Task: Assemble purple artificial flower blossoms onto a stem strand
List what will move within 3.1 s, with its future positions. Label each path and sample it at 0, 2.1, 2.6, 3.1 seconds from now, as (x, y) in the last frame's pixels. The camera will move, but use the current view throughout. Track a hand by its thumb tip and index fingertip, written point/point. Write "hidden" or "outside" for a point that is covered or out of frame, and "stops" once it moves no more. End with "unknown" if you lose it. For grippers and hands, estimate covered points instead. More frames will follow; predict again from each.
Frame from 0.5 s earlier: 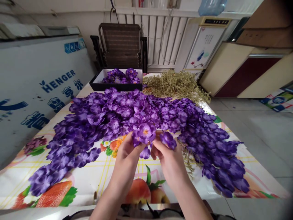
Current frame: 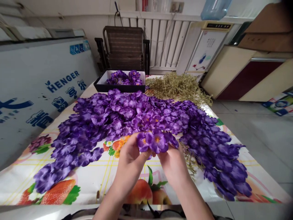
purple flower stem strand: (157, 141) (166, 137) (167, 157) (168, 155)
left hand: (155, 146)/(152, 142) (159, 163)/(175, 159) (153, 140)/(157, 136) (152, 151)/(157, 157)

